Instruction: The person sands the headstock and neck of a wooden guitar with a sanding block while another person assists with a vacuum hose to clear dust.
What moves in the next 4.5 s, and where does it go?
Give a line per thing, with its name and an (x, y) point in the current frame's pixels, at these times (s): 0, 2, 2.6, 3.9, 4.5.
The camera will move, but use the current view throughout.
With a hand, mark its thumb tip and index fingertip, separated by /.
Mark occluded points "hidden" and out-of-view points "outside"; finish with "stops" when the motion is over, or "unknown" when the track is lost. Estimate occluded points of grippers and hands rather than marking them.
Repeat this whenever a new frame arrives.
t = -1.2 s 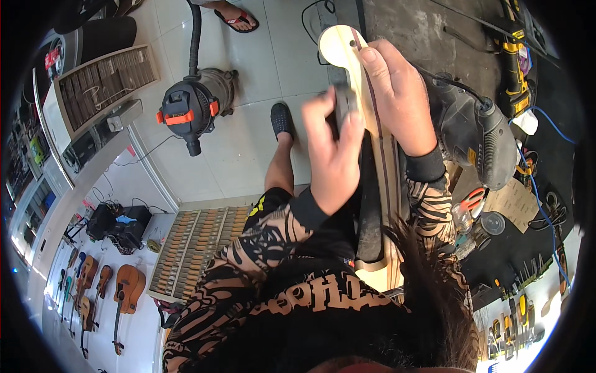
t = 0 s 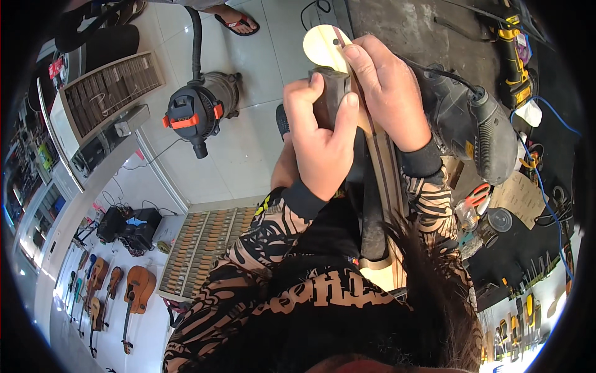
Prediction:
dark gray sanding block: (331, 91) (282, 58) (267, 57) (286, 55) (293, 23)
unfinished wooden guitar with striped neck: (384, 173) (363, 165) (364, 159) (375, 145) (374, 143)
left hand: (348, 101)/(322, 81) (267, 58)/(263, 33) (266, 57)/(268, 44) (283, 48)/(281, 28) (301, 4)/outside
right hand: (346, 48)/(349, 55) (310, 22)/(315, 33) (298, 39)/(306, 46) (303, 37)/(317, 48) (302, 35)/(306, 48)

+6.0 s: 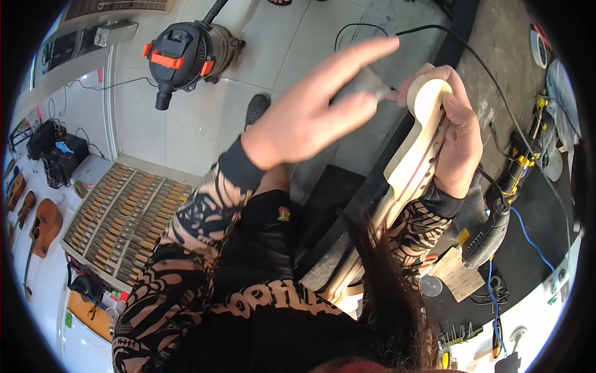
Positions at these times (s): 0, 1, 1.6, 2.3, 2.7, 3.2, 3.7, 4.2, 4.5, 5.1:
dark gray sanding block: (361, 89) (372, 70) (398, 74) (306, 50) (340, 60) (370, 51) (348, 30) (361, 34) (376, 31) (414, 52)
unfinished wooden guitar with striped neck: (389, 207) (388, 206) (395, 209) (400, 216) (399, 212) (399, 213) (390, 216) (389, 208) (401, 205) (402, 205)
left hand: (373, 106)/(388, 44) (391, 80)/(370, 30) (401, 72)/(404, 47) (301, 37)/(303, 15) (343, 66)/(346, 37) (364, 61)/(373, 37) (348, 33)/(351, 16) (358, 32)/(365, 17) (373, 31)/(381, 15) (427, 79)/(427, 60)
right hand: (447, 101)/(416, 79) (457, 96)/(423, 75) (443, 84)/(416, 75) (423, 90)/(422, 67) (418, 115)/(442, 74) (434, 129)/(480, 100) (410, 137)/(477, 91) (395, 137)/(429, 84) (438, 100)/(460, 95) (465, 101)/(467, 89)

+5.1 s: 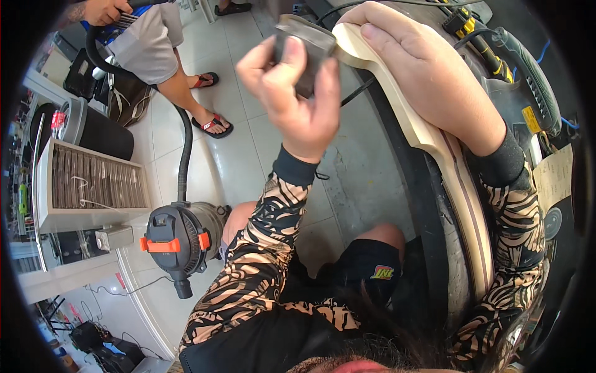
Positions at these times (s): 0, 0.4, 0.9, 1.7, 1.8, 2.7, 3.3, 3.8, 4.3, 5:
dark gray sanding block: (304, 54) (319, 53) (323, 53) (326, 50) (349, 69) (347, 60) (288, 48) (315, 50) (325, 61) (279, 51)
left hand: (342, 66)/(309, 40) (348, 67)/(318, 40) (338, 72)/(304, 40) (350, 75)/(326, 43) (366, 89)/(351, 62) (357, 77)/(343, 48) (318, 58)/(281, 35) (350, 75)/(325, 46) (345, 77)/(323, 51) (316, 62)/(278, 41)
right hand: (367, 28)/(361, 25) (367, 33)/(355, 23) (376, 30)/(359, 32) (380, 30)/(364, 31) (376, 30)/(360, 29) (380, 30)/(362, 29) (377, 30)/(362, 28) (376, 32)/(361, 27) (377, 32)/(362, 28) (366, 30)/(355, 24)

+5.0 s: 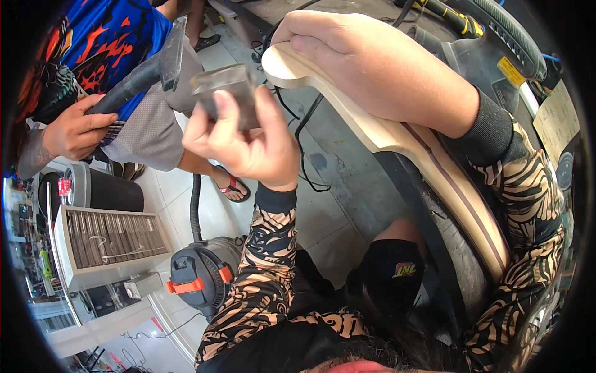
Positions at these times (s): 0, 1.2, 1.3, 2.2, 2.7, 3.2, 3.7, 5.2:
dark gray sanding block: (227, 96) (260, 95) (232, 95) (279, 154) (290, 166) (284, 170) (298, 171) (366, 305)
unfinished wooden guitar with striped neck: (445, 175) (444, 171) (443, 176) (443, 175) (427, 173) (419, 176) (429, 178) (478, 293)
left hand: (267, 92)/(221, 88) (290, 96)/(250, 85) (253, 91)/(219, 83) (282, 152)/(272, 146) (294, 166)/(284, 158) (291, 170)/(280, 163) (304, 172)/(291, 166) (369, 311)/(368, 278)
right hand: (295, 47)/(288, 43) (303, 42)/(294, 41) (293, 54)/(287, 47) (318, 87)/(294, 50) (315, 60)/(269, 48) (300, 69)/(275, 57) (308, 80)/(296, 53) (482, 314)/(497, 288)

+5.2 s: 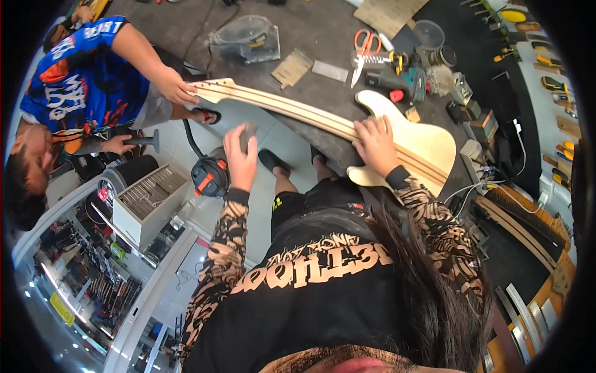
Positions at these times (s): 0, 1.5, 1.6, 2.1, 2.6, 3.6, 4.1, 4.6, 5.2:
dark gray sanding block: (248, 137) (282, 114) (254, 108) (270, 103) (269, 107) (260, 103) (246, 102) (243, 104) (259, 105)
unfinished wooden guitar with striped neck: (340, 127) (336, 135) (331, 134) (333, 124) (294, 112) (292, 106) (288, 104) (286, 102) (293, 105)
left hand: (251, 140)/(243, 127) (290, 121)/(285, 107) (264, 111)/(256, 99) (281, 109)/(271, 96) (275, 114)/(270, 104) (262, 114)/(258, 103) (254, 106)/(247, 102) (250, 105)/(239, 104) (263, 107)/(255, 101)
right hand: (357, 142)/(357, 123) (374, 121)/(381, 93) (375, 121)/(382, 92) (296, 124)/(287, 99) (292, 117)/(281, 91) (298, 119)/(286, 90) stops

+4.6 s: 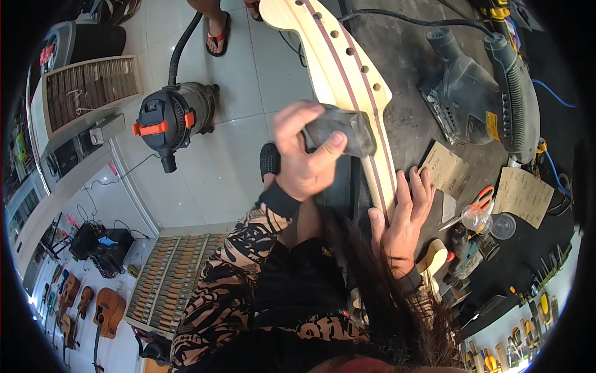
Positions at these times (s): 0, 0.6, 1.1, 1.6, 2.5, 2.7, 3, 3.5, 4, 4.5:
dark gray sanding block: (341, 131) (359, 159) (365, 163) (363, 149) (365, 174) (362, 167) (359, 184) (382, 215) (342, 143) (358, 134)
unfinished wooden guitar with striped neck: (380, 177) (384, 193) (380, 198) (377, 189) (381, 203) (380, 199) (385, 205) (382, 177) (371, 180) (369, 176)
left hand: (341, 135)/(349, 138) (354, 160)/(370, 158) (352, 177)/(380, 168) (354, 173)/(379, 159) (359, 180)/(375, 182) (359, 172)/(362, 159) (355, 191)/(364, 187) (378, 242)/(384, 207) (333, 165)/(355, 135) (346, 164)/(373, 137)
right hand: (367, 206)/(400, 173) (368, 207)/(400, 173) (363, 209)/(395, 173) (363, 210)/(395, 174) (363, 208)/(397, 174) (364, 209)/(396, 175) (369, 209)/(400, 176) (373, 224)/(396, 193) (362, 197)/(385, 174) (360, 203)/(377, 196)

